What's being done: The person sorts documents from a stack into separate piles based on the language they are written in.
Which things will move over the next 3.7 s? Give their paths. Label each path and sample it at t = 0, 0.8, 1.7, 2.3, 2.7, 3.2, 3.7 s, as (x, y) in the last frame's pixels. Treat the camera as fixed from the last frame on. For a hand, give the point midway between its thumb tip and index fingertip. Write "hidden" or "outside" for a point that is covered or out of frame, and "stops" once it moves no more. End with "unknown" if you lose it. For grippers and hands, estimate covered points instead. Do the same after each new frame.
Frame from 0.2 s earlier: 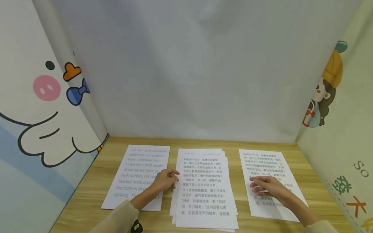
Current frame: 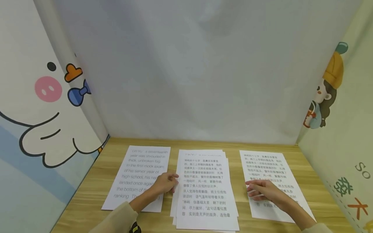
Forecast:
white sheet with Chinese text: (205, 189) (206, 190) (206, 191) (206, 189) (209, 187) (220, 185) (234, 181)
left hand: (177, 176) (179, 178) (179, 179) (179, 178) (182, 176) (192, 173) (205, 171)
right hand: (242, 181) (228, 184) (225, 184) (225, 185) (229, 184) (240, 182) (253, 179)

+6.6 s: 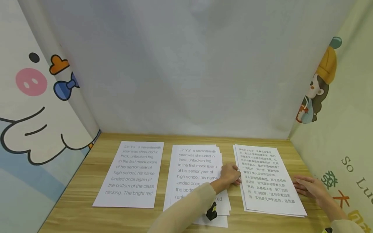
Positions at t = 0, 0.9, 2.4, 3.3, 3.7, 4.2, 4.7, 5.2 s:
left hand: (234, 168) (213, 163) (168, 173) (173, 175) (174, 175) (173, 176) (171, 173) (167, 173)

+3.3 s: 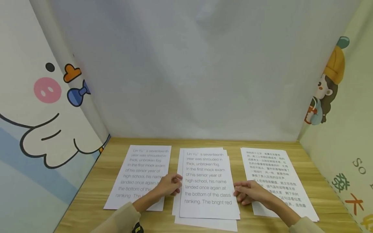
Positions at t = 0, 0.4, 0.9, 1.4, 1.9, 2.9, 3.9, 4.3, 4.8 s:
white sheet with English text: (207, 182) (208, 183) (207, 182) (207, 179) (202, 178) (184, 174) (153, 172) (144, 173) (141, 177)
left hand: (181, 178) (182, 177) (181, 178) (179, 176) (175, 176) (158, 173) (128, 171) (119, 170) (117, 173)
right hand: (230, 182) (229, 182) (226, 183) (227, 181) (223, 178) (205, 175) (176, 174) (167, 175) (165, 176)

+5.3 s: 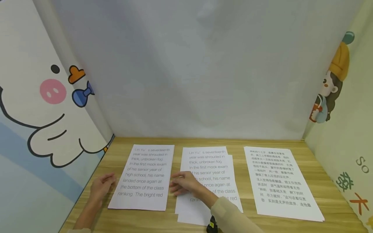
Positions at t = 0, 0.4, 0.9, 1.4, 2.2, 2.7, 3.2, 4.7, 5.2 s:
left hand: (117, 172) (126, 169) (138, 171) (152, 174) (176, 184) (182, 184) (183, 182) (182, 174) (184, 173)
right hand: (170, 175) (179, 174) (198, 174) (216, 176) (235, 181) (233, 182) (233, 182) (230, 176) (229, 173)

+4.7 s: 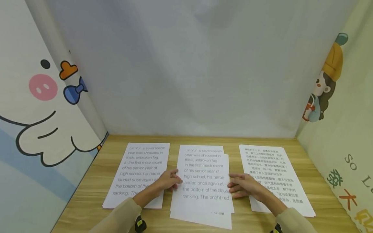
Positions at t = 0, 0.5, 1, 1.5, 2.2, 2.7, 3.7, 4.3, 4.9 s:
white sheet with English text: (204, 177) (203, 177) (204, 176) (204, 176) (207, 177) (202, 177) (182, 174) (159, 172) (143, 172)
left hand: (178, 172) (180, 171) (180, 171) (180, 171) (179, 168) (175, 167) (156, 165) (135, 163) (122, 162)
right hand: (226, 174) (224, 171) (222, 170) (223, 170) (226, 170) (221, 170) (203, 169) (181, 166) (164, 166)

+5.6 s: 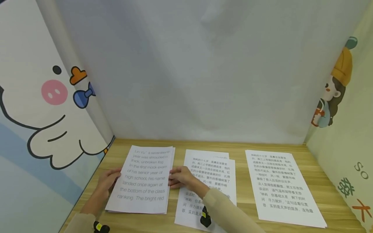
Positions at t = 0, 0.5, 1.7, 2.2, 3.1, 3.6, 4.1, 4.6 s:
white sheet with Chinese text: (208, 190) (208, 190) (208, 190) (208, 190) (210, 190) (210, 191) (213, 188) (216, 188)
left hand: (122, 169) (118, 166) (163, 168) (179, 174) (184, 179) (184, 179) (183, 175) (185, 174)
right hand: (168, 172) (173, 172) (221, 173) (234, 177) (231, 179) (228, 178) (229, 177) (233, 176)

